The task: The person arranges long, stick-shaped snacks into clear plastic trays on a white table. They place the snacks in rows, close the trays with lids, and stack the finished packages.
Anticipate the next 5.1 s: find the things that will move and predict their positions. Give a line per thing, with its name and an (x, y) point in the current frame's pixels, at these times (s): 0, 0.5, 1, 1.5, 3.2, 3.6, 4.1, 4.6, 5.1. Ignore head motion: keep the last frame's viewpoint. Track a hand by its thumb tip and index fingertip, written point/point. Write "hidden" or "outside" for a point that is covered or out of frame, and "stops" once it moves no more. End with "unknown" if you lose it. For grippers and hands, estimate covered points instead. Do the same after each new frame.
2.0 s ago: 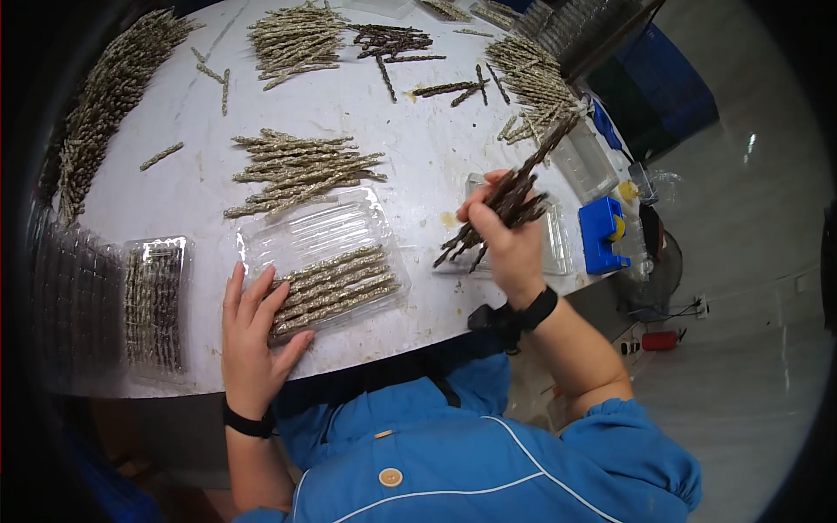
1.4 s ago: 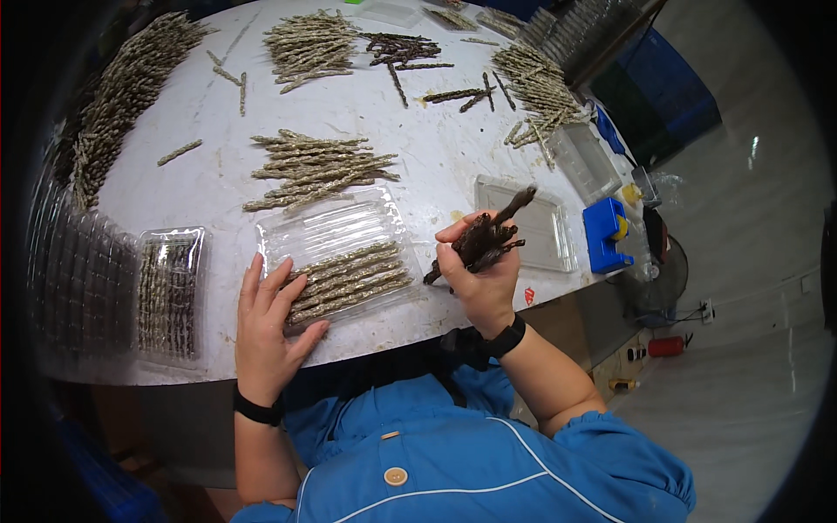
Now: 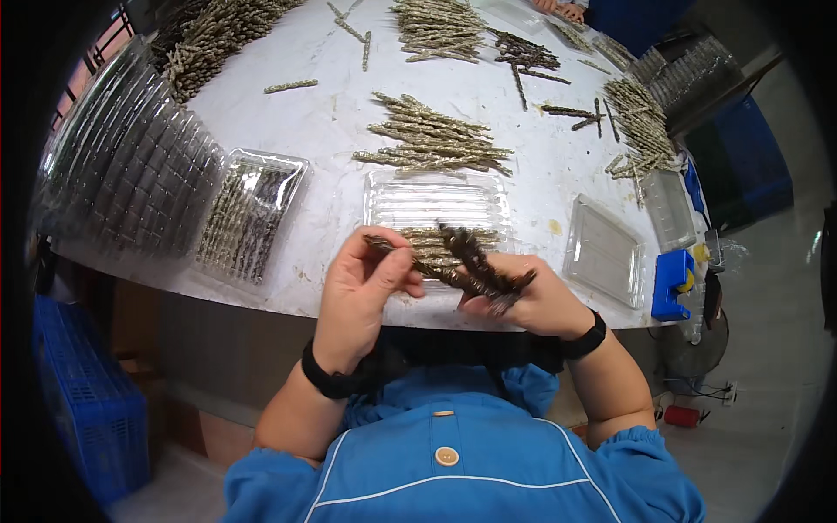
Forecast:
bunch of dark twisted sticks: (476, 271) (551, 195) (495, 227) (458, 240) (471, 205) (437, 223) (445, 218) (444, 218) (453, 215)
left hand: (403, 255)/(406, 243) (386, 303)/(386, 254) (380, 288)/(390, 248) (366, 289)/(389, 253) (368, 275)/(376, 238) (370, 275)/(374, 226) (371, 275)/(372, 223) unknown
right hand: (473, 309)/(461, 279) (532, 230)/(531, 221) (492, 254)/(496, 239) (481, 253)/(482, 234) (484, 230)/(490, 200) (457, 239)/(454, 219) (470, 232)/(467, 203) (472, 231)/(471, 207) (477, 234)/(476, 205)

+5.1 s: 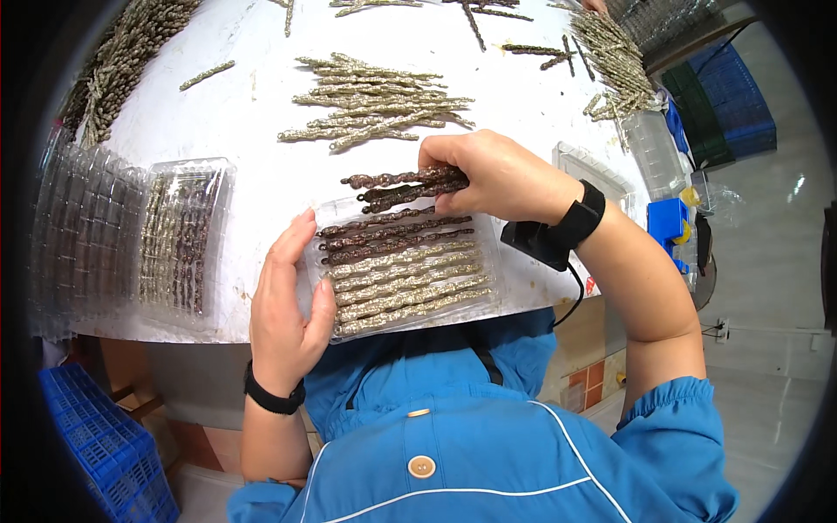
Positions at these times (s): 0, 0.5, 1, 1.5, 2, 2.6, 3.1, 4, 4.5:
bunch of dark twisted sticks: (408, 186) (413, 171) (413, 175) (378, 185) (422, 128) (423, 150) (368, 175) (422, 174) (429, 140)
left hand: (316, 281)/(310, 220) (317, 280)/(312, 220) (317, 282)/(312, 221) (331, 269)/(313, 208) (320, 278)/(327, 214) (325, 276)/(327, 213) (332, 282)/(315, 204) (331, 295)/(328, 217) (335, 296)/(327, 219)
right hand: (441, 204)/(434, 169) (439, 198)/(432, 165) (448, 192)/(438, 165) (408, 209)/(405, 171) (434, 174)/(441, 138) (443, 181)/(439, 150) (395, 181)/(389, 150) (436, 188)/(436, 164) (438, 163)/(430, 138)

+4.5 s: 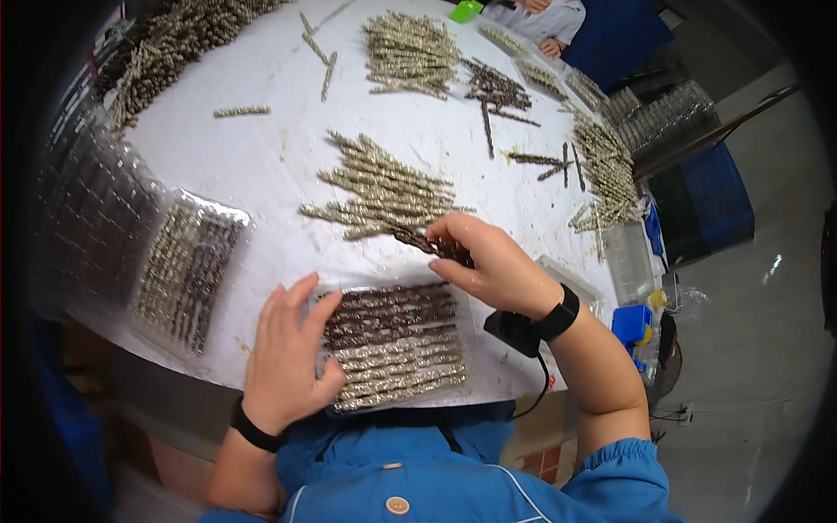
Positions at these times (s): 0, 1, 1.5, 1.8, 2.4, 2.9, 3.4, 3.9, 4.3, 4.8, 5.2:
bunch of dark twisted sticks: (432, 245) (351, 301) (457, 254) hidden hidden hidden hidden hidden hidden hidden hidden
single dark twisted stick: hidden hidden (462, 244) (426, 254) (412, 253) (509, 215) (489, 231) stops
clear plastic lid: (567, 301) (567, 301) (567, 301) (567, 301) (567, 301) (567, 301) (567, 301) (567, 301) (567, 317) (609, 311) (409, 387)
left hand: (326, 365)/(331, 297) (271, 316)/(273, 312) (333, 337)/(307, 268) (322, 336)/(327, 284) (316, 331)/(326, 281) (320, 330)/(323, 278) (309, 326)/(299, 269) (304, 321)/(302, 268) (309, 325)/(308, 274) (313, 326)/(306, 273) (355, 403)/(320, 348)
right hand: (436, 266)/(432, 242) (378, 317)/(380, 289) (457, 275)/(461, 269) (434, 272)/(439, 266) (425, 279)/(432, 264) (502, 222)/(503, 203) (571, 348)/(571, 332) (560, 353)/(563, 347) (567, 360)/(570, 358) (631, 337)/(631, 324) (512, 388)/(541, 345)

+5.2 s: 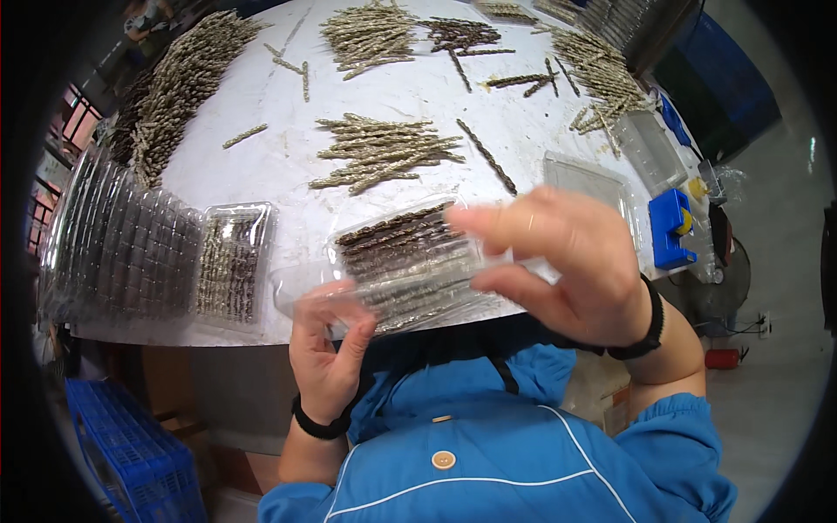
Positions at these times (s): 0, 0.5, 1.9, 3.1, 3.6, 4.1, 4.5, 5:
clear plastic tray of snack sticks: (408, 264) (408, 264) (377, 316) (604, 321) (652, 324) (651, 320) (657, 321) (674, 318)
clear plastic lid: (392, 281) (405, 261) (371, 322) (623, 318) (672, 325) (667, 322) (677, 321) (694, 318)
left hand: (375, 325)/(339, 283) (373, 330)/(321, 278) (350, 340)/(361, 332) (596, 301)/(591, 295) (648, 307)/(647, 301) (645, 300)/(646, 303) (651, 307)/(653, 307) (649, 338)/(657, 312)
right hand: (492, 266)/(472, 198) (473, 223)/(470, 188) (430, 313)/(447, 286) (673, 238)/(669, 248) (699, 314)/(690, 322) (610, 380)/(607, 377) (621, 340)/(633, 324) (687, 333)/(683, 329)

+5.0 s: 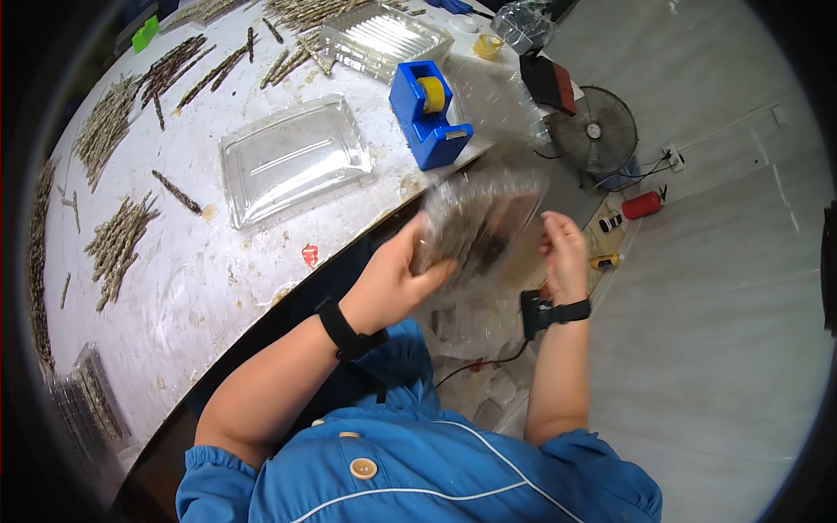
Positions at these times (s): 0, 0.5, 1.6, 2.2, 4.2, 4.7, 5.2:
clear plastic tray of snack sticks: (481, 222) (447, 249) (330, 307) (147, 367) (108, 398) stops
clear plastic lid: (481, 222) (447, 249) (333, 306) (149, 360) (108, 395) stops
stack of empty clear trays: (386, 43) (386, 43) (386, 43) (386, 43) outside (79, 283) (105, 319)
left hand: (452, 268)/(452, 226) (416, 286)/(428, 256) (318, 312)/(320, 272) (114, 411)/(125, 361) (145, 372)/(138, 363) (131, 344)/(117, 333) (141, 381)/(144, 373)
right hand: (546, 218)/(540, 214) (450, 176)/(453, 180) (327, 296)/(326, 182) (152, 332)/(165, 324) (368, 18)/(379, 6) (144, 336)/(133, 304) (152, 391)/(144, 377)

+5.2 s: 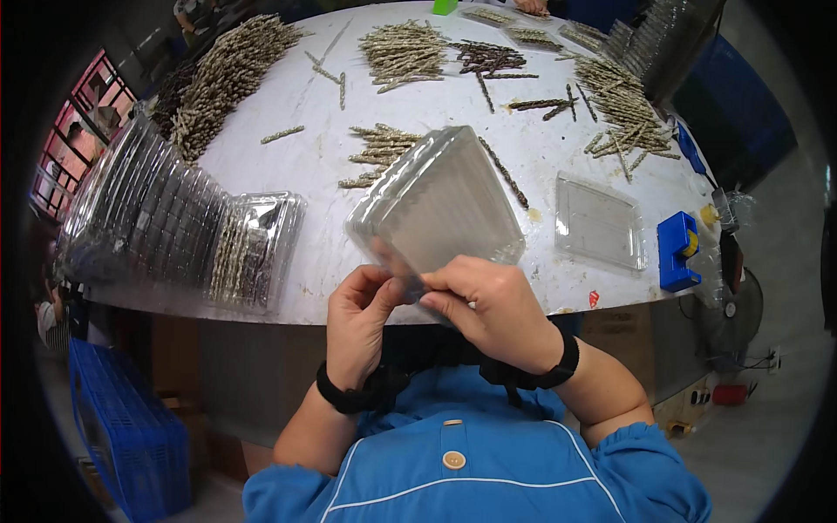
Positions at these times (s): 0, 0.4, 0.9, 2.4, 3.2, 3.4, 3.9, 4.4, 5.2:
stack of empty clear trays: (438, 209) (413, 207) (407, 204) (414, 205) (386, 249) (390, 243) (371, 241) (392, 240) (409, 221)
single empty clear tray: hidden hidden hidden hidden (538, 173) (488, 189) (519, 161) (499, 234) (499, 234)
left hand: (397, 281)/(397, 277) (400, 272)/(385, 265) (410, 266)/(382, 269) (413, 279)/(389, 261) (353, 296)/(337, 276) (368, 310)/(347, 291) (344, 297)/(326, 285) (395, 317)/(380, 298) (361, 304)/(357, 298)
right hand: (428, 300)/(428, 283) (431, 283)/(427, 272) (430, 279)/(425, 266) (422, 287)/(422, 271) (542, 238)/(549, 233) (488, 269)/(494, 264) (539, 219)/(543, 206) (415, 331)/(421, 315) (411, 319)/(428, 276)

